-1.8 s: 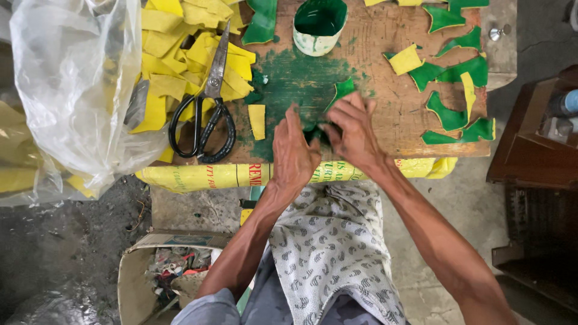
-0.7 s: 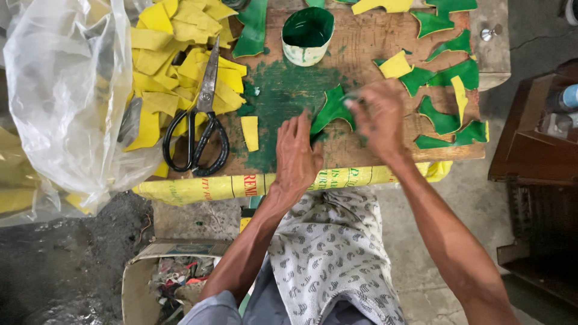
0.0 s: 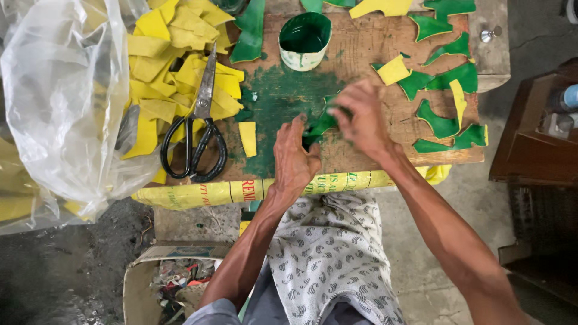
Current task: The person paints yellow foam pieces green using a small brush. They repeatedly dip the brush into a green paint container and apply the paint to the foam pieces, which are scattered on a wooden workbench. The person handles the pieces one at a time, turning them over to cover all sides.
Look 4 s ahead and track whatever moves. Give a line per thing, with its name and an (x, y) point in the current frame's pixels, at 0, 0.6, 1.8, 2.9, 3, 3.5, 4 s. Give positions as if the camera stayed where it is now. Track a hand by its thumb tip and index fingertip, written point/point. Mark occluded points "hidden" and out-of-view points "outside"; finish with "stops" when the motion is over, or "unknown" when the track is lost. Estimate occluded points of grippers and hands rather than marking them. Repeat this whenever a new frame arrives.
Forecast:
small paint-soaked brush: (338, 111) (341, 141) (359, 93) (377, 89) (360, 101) (354, 95) (343, 102)
three-pointed green foam piece: (325, 120) (330, 113) (333, 113) (340, 114) (338, 111) (337, 110) (331, 120)
left hand: (313, 147)/(303, 115) (292, 113)/(304, 89) (296, 114)/(302, 92) (305, 125)/(305, 97) (312, 135)/(307, 93) (318, 138)/(305, 99) (319, 140)/(306, 104)
right hand: (339, 103)/(341, 98) (336, 142)/(340, 139) (351, 102)/(355, 100) (365, 95)/(369, 96) (357, 105)/(359, 101) (347, 103)/(350, 101) (345, 100)/(347, 97)

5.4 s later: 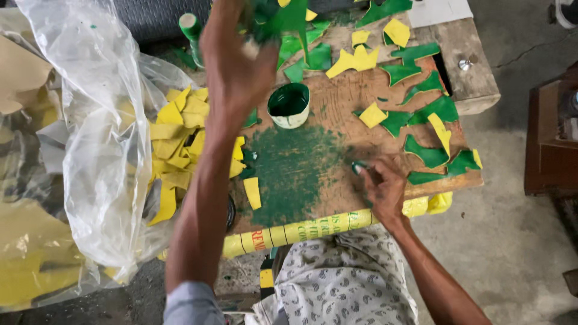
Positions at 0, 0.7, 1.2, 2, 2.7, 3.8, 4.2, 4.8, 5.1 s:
small paint-soaked brush: (359, 166) (360, 163) (360, 164) (341, 159) (345, 158) (349, 153) (357, 150) (319, 171) (299, 187)
three-pointed green foam piece: (289, 18) (322, 85) stops
long green foam piece: (252, 118) (252, 118) (252, 118) (231, 87) (223, 104) (296, 157) stops
left hand: (269, 40)/(254, 2) (313, 75)/(334, 50) (302, 57)/(323, 39) (243, 121)/(230, 92) (243, 106)/(217, 83) (277, 191)/(277, 180) (273, 183)/(273, 170) (272, 181)/(268, 174) (272, 183)/(267, 177)
right hand: (362, 169)/(365, 164) (359, 165)/(361, 159) (364, 167)/(361, 158) (341, 160)/(340, 158) (346, 158)/(346, 157) (357, 152)/(350, 148) (359, 149)/(359, 143) (317, 173)/(316, 167) (297, 187)/(297, 183)

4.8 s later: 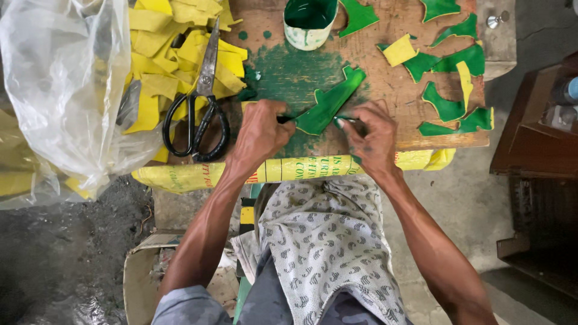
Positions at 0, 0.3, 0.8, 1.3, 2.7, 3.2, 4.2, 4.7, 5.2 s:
small paint-soaked brush: (345, 120) (320, 134) (331, 125) (363, 75) (318, 122) (319, 110) (351, 94) (360, 77) (351, 100)
long green foam piece: (329, 102) (328, 102) (327, 101) (323, 105) (332, 92) (312, 116) (315, 118) (316, 120) (311, 119)
left hand: (289, 122)/(285, 114) (288, 125)/(282, 117) (287, 126)/(283, 115) (282, 127)/(280, 118) (282, 125)/(272, 103) (281, 126)/(270, 103) (273, 141)/(275, 129) stops
right hand: (341, 123)/(343, 115) (316, 134)/(319, 129) (330, 119)/(335, 119) (358, 77)/(365, 76) (323, 121)/(321, 121) (316, 111)/(317, 109) (350, 95)/(356, 94) (349, 79)/(356, 79) (347, 104)/(350, 103)

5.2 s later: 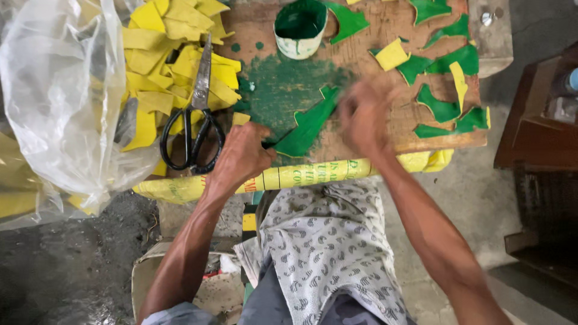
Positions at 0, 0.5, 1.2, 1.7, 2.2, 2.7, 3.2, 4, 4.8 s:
small paint-soaked brush: (346, 105) (364, 105) (360, 144) (366, 134) (362, 140) (366, 138) (378, 127) (354, 107) (348, 110)
long green foam piece: (307, 125) (320, 122) outside outside outside outside outside hidden hidden
left hand: (272, 152)/(270, 141) (280, 146)/(282, 139) outside outside outside outside unknown
right hand: (343, 109)/(345, 108) (363, 107)/(373, 108) (360, 147)/(364, 141) (363, 137)/(369, 129) (362, 143)/(369, 134) (365, 142)/(371, 132) (381, 128)/(381, 123) (367, 112)/(362, 103) (352, 110)/(352, 100)

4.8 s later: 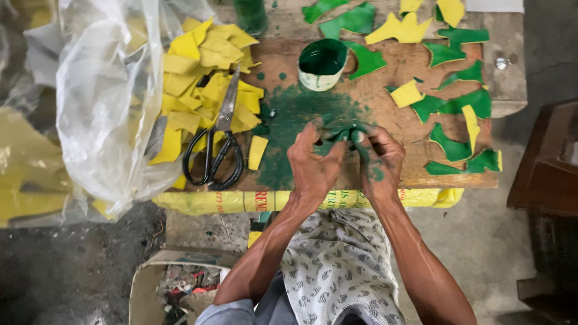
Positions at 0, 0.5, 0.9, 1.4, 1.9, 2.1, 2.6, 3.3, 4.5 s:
small paint-soaked brush: (353, 135) (359, 129) (347, 138) (347, 137) (351, 141) (355, 141) (361, 144) (397, 137) (369, 119)
black-handled scissors: (220, 129) (220, 129) (222, 115) (194, 113) (198, 119) stops
narrow yellow foam strip: hidden hidden (247, 97) (247, 97) (251, 98) (284, 107) (320, 117) (339, 146) hidden
left hand: (341, 140)/(330, 121) (286, 152)/(279, 129) (228, 126)/(217, 99) (216, 106)/(209, 86) (240, 106)/(231, 99) (268, 116)/(259, 115) (309, 122)/(297, 129) (340, 143)/(332, 133) (360, 182)/(349, 136)
right hand: (357, 136)/(357, 127) (357, 132)/(358, 127) (349, 139)/(349, 135) (346, 140)/(347, 134) (353, 142)/(354, 137) (360, 142)/(362, 136) (361, 148)/(361, 144) (388, 146)/(392, 140) (373, 119)/(373, 117)

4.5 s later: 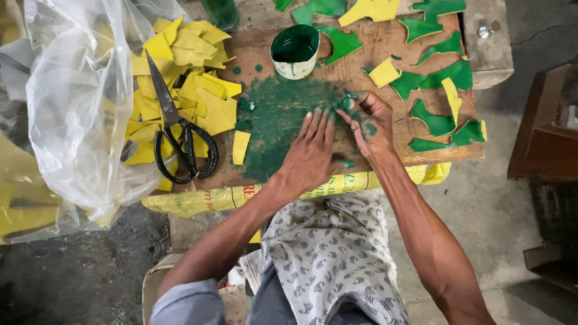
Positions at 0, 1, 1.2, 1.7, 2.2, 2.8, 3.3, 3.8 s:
small paint-soaked brush: (348, 103) (336, 107) (336, 108) (341, 111) (331, 52) (290, 50) (291, 52) (331, 109)
narrow yellow foam strip: hidden (318, 121) (316, 139) (318, 140) (319, 133) (321, 126) (320, 126) (317, 125)
left hand: (343, 168)/(328, 123) (306, 164)/(318, 141) (302, 178)/(314, 162) (303, 168)/(318, 148) (306, 167)/(319, 142) (306, 165)/(321, 139) (306, 163)/(320, 139) (304, 162)/(315, 141)
right hand: (351, 102)/(351, 101) (338, 105)/(339, 103) (339, 106)/(340, 103) (343, 109)/(344, 106) (332, 49)/(333, 45) (298, 58)/(289, 45) (301, 52)/(292, 46) (332, 106)/(332, 103)

